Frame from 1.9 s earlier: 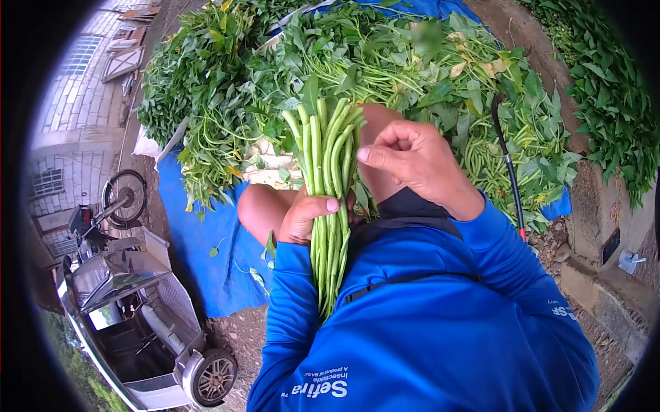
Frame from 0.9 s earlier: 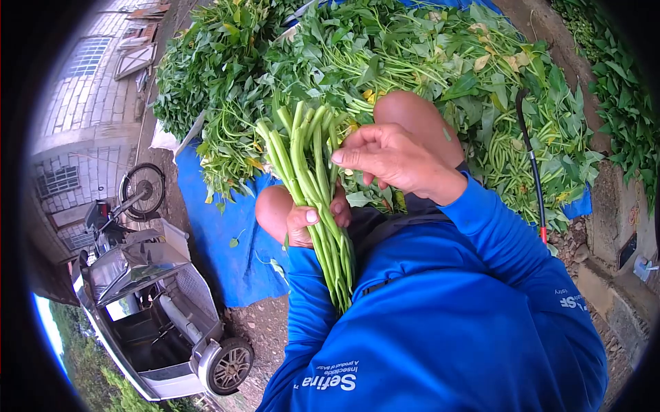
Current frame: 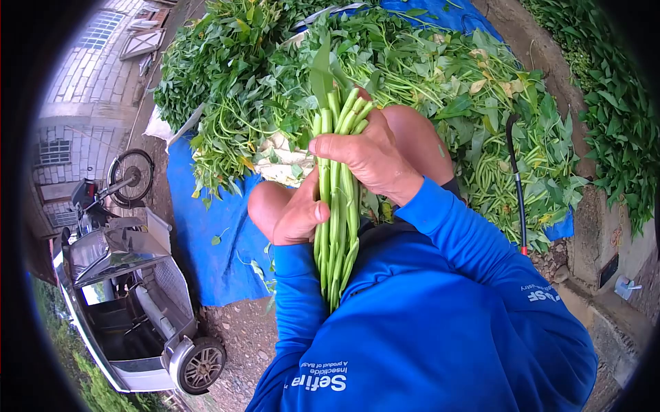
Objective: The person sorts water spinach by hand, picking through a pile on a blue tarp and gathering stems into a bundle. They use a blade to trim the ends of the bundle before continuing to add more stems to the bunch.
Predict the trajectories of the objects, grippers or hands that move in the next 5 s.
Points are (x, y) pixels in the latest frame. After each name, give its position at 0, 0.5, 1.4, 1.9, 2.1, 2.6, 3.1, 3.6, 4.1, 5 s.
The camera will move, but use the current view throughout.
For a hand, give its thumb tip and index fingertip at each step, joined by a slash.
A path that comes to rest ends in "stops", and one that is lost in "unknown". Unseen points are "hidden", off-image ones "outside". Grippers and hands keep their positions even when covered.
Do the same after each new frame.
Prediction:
bundle of water spinach: (337, 201) (312, 225) (302, 203) (299, 202) (298, 202) (295, 202) (305, 207) (236, 237) (194, 259) (310, 234)
left hand: (347, 209)/(362, 171) (326, 222)/(334, 190) (298, 183)/(313, 159) (289, 181)/(310, 157) (282, 177)/(300, 156) (288, 179)/(302, 152) (314, 193)/(329, 180) (240, 209)/(240, 185) (151, 232)/(161, 204) (310, 211)/(331, 191)
right hand: (314, 149)/(334, 94) (281, 162)/(301, 106) (295, 134)/(304, 134) (300, 149)/(302, 140) (305, 147)/(307, 144) (296, 133)/(290, 133) (267, 145)/(268, 129) (161, 195)/(170, 121) (218, 267)/(221, 251) (273, 177)/(276, 140)

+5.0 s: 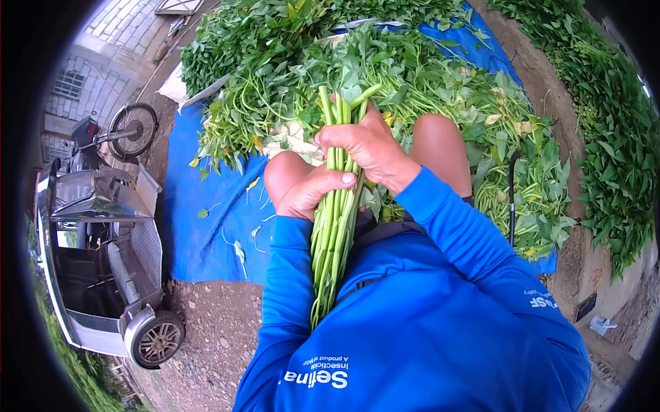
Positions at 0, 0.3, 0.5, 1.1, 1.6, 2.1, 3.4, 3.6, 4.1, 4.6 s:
bundle of water spinach: (337, 201) (344, 199) (336, 193) (326, 188) (336, 184) (342, 176) (455, 178) (459, 179) (450, 176) (448, 171)
black sickle with red handle tip: (513, 206) (513, 206) (513, 206) (513, 206) (513, 206) (521, 205) (502, 202) (503, 201) (525, 212) (512, 219)
left hand: (347, 175)/(361, 169) (383, 184)/(353, 130) (362, 181)/(362, 156) (343, 157)/(346, 144) (341, 140)/(349, 138) (356, 165)/(353, 150) (479, 186)/(487, 177) (480, 192)/(487, 182) (478, 187)/(480, 146) (473, 158)/(473, 155)
right hand: (321, 135)/(328, 106) (335, 124)/(355, 92) (336, 119)/(339, 89) (343, 139)/(356, 154) (339, 133)/(345, 123) (519, 213)/(527, 201) (521, 229)/(525, 210) (518, 227)/(525, 207) (526, 217)/(532, 209) (488, 138)/(464, 110)

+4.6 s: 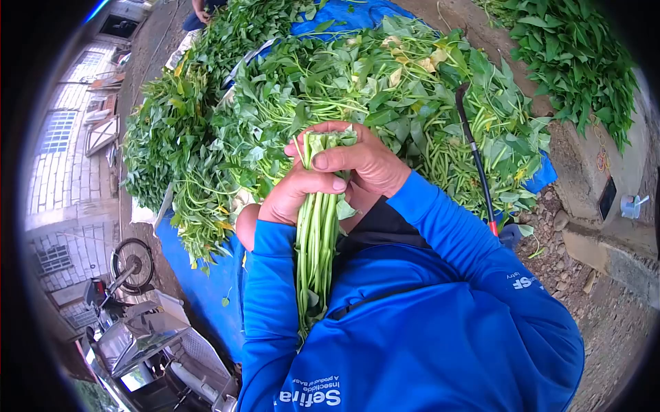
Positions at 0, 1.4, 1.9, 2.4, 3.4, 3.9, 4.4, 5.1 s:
bundle of water spinach: (319, 218) (172, 351) (150, 324) (124, 283) (124, 275) (165, 223) (161, 217) (186, 208)
single water spinach stem: hidden hidden hidden hidden hidden hidden (239, 106) (158, 138)
left hand: (340, 183)/(352, 167) (158, 345)/(143, 310) unknown
right hand: (327, 164)/(303, 139) (143, 147)/(132, 97) unknown

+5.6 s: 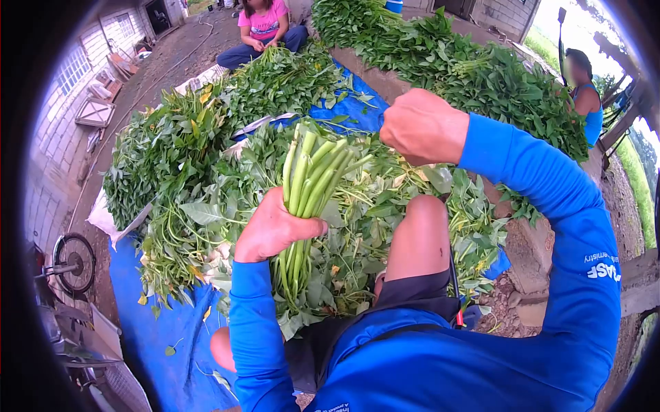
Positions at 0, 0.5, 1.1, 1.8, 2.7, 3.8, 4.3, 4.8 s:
bundle of water spinach: (301, 221) (284, 225) (223, 222) (252, 225) (249, 220) (197, 222) (111, 293) (171, 241)
single water spinach stem: (284, 146) (286, 148) (495, 87) (270, 215) hidden hidden hidden hidden
left hand: (321, 228)/(322, 190) (277, 210)/(285, 174) (200, 189)/(209, 159) (217, 171)/(228, 138) (207, 167)/(210, 151) (148, 192)/(147, 169) (47, 224)/(52, 195) (99, 188)/(112, 149)
right hand: (407, 139)/(415, 135) (289, 158)/(287, 161) (472, 41)/(449, 15) (210, 151)/(212, 141) (268, 208)/(266, 196) (306, 169)/(300, 163) (249, 237)/(238, 228) (146, 211)/(143, 199)

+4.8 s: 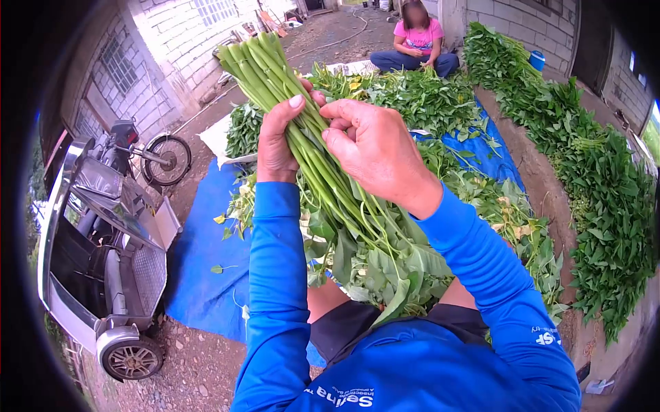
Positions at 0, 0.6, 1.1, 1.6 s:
bundle of water spinach: (325, 165) (336, 164) (302, 161) (370, 294)
left hand: (292, 99)/(307, 83) (323, 114)/(331, 94) (283, 116)/(288, 94) (378, 301)/(389, 288)
right hand: (334, 130)/(330, 124) (356, 146)/(350, 126) (408, 145)/(398, 133) (394, 284)/(401, 234)

